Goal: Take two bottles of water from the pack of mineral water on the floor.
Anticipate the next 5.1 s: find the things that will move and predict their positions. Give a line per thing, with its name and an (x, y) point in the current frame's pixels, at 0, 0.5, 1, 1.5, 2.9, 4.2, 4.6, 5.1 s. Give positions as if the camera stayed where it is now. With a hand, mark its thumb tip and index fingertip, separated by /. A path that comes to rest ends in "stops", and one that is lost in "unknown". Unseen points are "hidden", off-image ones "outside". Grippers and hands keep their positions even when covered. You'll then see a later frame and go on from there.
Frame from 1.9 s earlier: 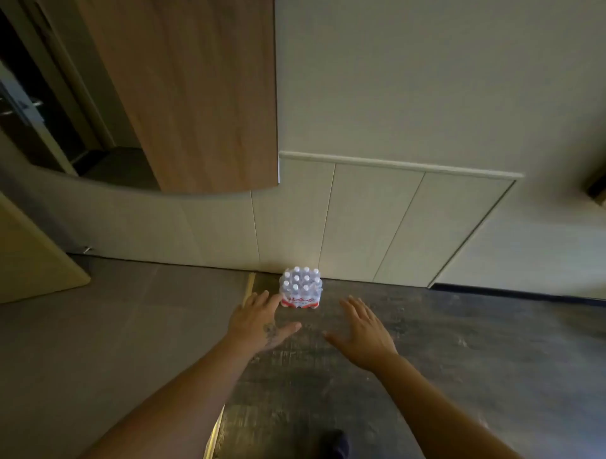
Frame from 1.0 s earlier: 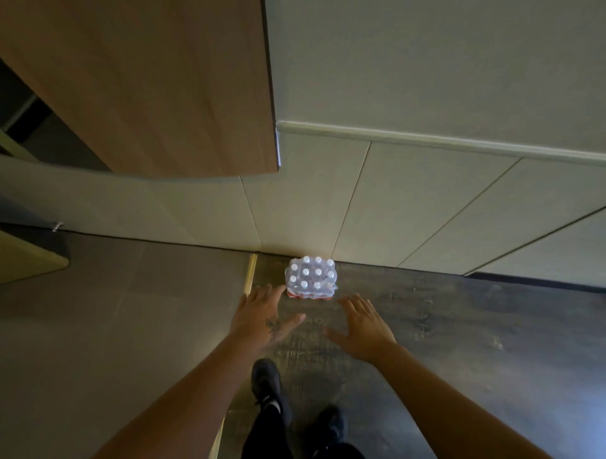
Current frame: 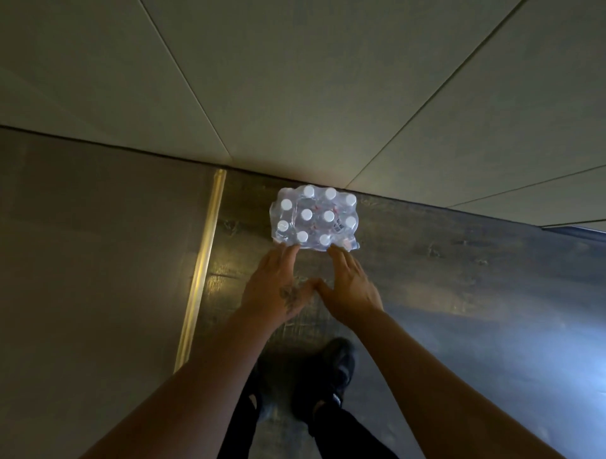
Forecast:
clear water bottle with white cap and red-white label: (307, 218) (307, 218) (307, 217) (316, 210) (300, 228) (320, 230) (322, 230) (319, 225)
clear water bottle with white cap and red-white label: (327, 219) hidden hidden hidden hidden (353, 226) (354, 231) (359, 220)
left hand: (323, 276)/(299, 240) (311, 254)/(291, 216) (316, 257)/(291, 215) (313, 248)/(290, 215) (316, 243)/(294, 214) (333, 253)/(320, 223) (338, 253)/(322, 218) (333, 249)/(318, 219)
right hand: (312, 277)/(332, 242) (306, 228)/(305, 206) (303, 219)/(308, 210) (324, 212)/(329, 202) (324, 224)/(329, 211) (347, 216)/(370, 212) (335, 248)/(349, 215) (336, 237)/(341, 220)

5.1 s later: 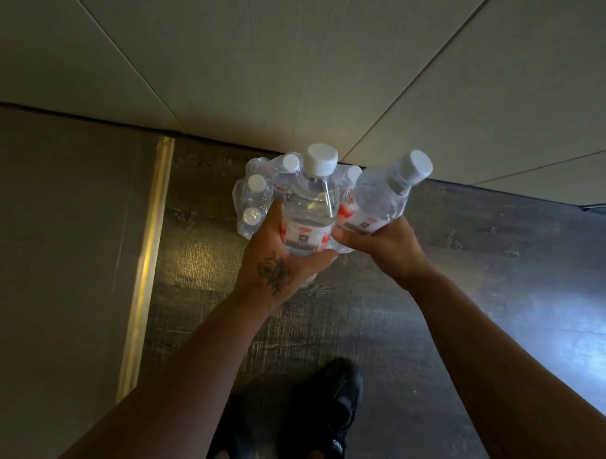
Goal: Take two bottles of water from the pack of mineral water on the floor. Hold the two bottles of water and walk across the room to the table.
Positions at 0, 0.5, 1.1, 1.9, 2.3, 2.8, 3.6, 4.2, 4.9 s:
clear water bottle with white cap and red-white label: (309, 214) (294, 214) hidden hidden hidden hidden hidden hidden hidden
clear water bottle with white cap and red-white label: (372, 204) (387, 234) hidden hidden hidden hidden hidden hidden hidden
left hand: (335, 255)/(308, 204) (352, 254)/(307, 198) unknown
right hand: (338, 233)/(345, 206) (358, 270)/(379, 219) unknown

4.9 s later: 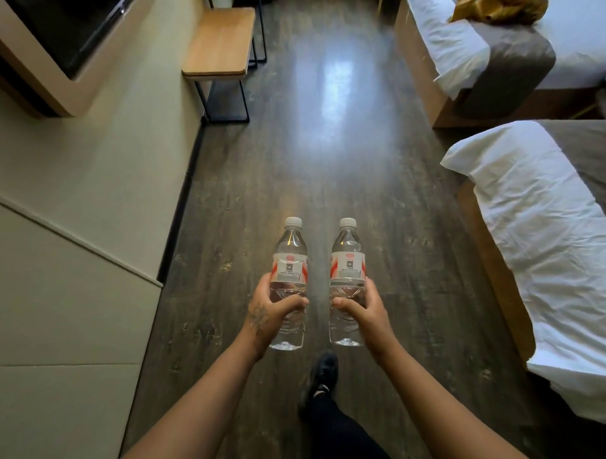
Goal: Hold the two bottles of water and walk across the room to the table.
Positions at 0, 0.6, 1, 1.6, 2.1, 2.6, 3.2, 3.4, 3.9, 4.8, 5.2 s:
clear water bottle with white cap and red-white label: (289, 284) (302, 163) (290, 109) (293, 56) (311, 15) outside outside outside outside outside outside
clear water bottle with white cap and red-white label: (347, 282) (344, 167) (329, 115) (327, 57) (337, 17) outside outside outside outside outside outside
left hand: (310, 300)/(292, 274) (319, 167)/(304, 166) (299, 108)/(292, 115) (302, 53)/(295, 62) (321, 11)/(312, 23) outside outside outside outside outside outside
right hand: (333, 299)/(346, 271) (332, 173)/(343, 167) (317, 116)/(330, 121) (317, 56)/(327, 64) (330, 17)/(336, 22) outside outside outside outside outside outside

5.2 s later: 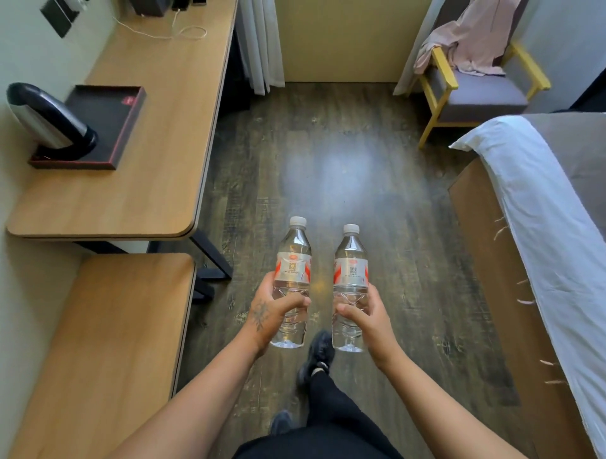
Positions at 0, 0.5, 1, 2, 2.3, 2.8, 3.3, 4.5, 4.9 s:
clear water bottle with white cap and red-white label: (293, 283) (307, 188) (285, 126) (279, 41) (275, 28) (251, 10) (188, 10) (135, 44) (113, 59)
clear water bottle with white cap and red-white label: (350, 289) (356, 191) (330, 128) (318, 49) (311, 30) (284, 7) outside (145, 29) (125, 40)
left hand: (310, 302)/(297, 277) (323, 197)/(311, 187) (297, 130)/(290, 130) (289, 38)/(283, 50) (284, 24)/(279, 36) (258, 6)/(257, 19) (198, 1)/(193, 18) (144, 28)/(134, 52) (122, 44)/(116, 65)
right hand: (336, 307)/(349, 279) (346, 199)/(353, 190) (320, 131)/(331, 133) (310, 48)/(318, 55) (303, 29)/(312, 37) (275, 7)/(285, 14) (214, 1)/(216, 5) (151, 24)/(145, 38) (130, 38)/(126, 49)

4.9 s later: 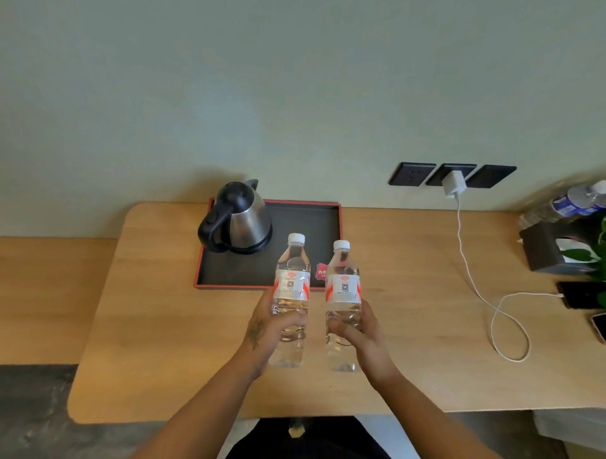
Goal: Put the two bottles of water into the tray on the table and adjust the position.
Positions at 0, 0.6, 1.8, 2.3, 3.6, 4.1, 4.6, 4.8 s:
clear water bottle with white cap and red-white label: (291, 300) (292, 265) (308, 201) (313, 191) (307, 195) (308, 196) stops
clear water bottle with white cap and red-white label: (343, 305) (335, 272) (335, 203) (337, 195) stops
left hand: (307, 320)/(297, 296) (307, 284)/(299, 264) (315, 221)/(305, 196) (328, 197)/(311, 172) (308, 187)/(308, 174) (311, 187)/(309, 176) (324, 191)/(304, 175) (328, 186)/(309, 171)
right hand: (333, 324)/(340, 301) (326, 293)/(334, 271) (325, 220)/(333, 191) (333, 209)/(344, 180) (347, 185)/(340, 174) stops

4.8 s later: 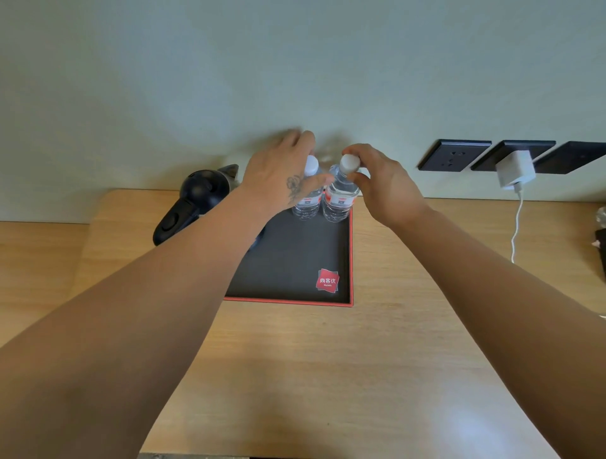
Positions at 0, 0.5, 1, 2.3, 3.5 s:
left hand: (330, 175)/(305, 154) (309, 179)/(305, 163) (318, 171)/(302, 158) (320, 177)/(313, 165) (327, 177)/(311, 150)
right hand: (356, 174)/(350, 158) (356, 173)/(349, 157) (336, 170)/(354, 158) (344, 179)/(345, 154) (340, 182)/(363, 147)

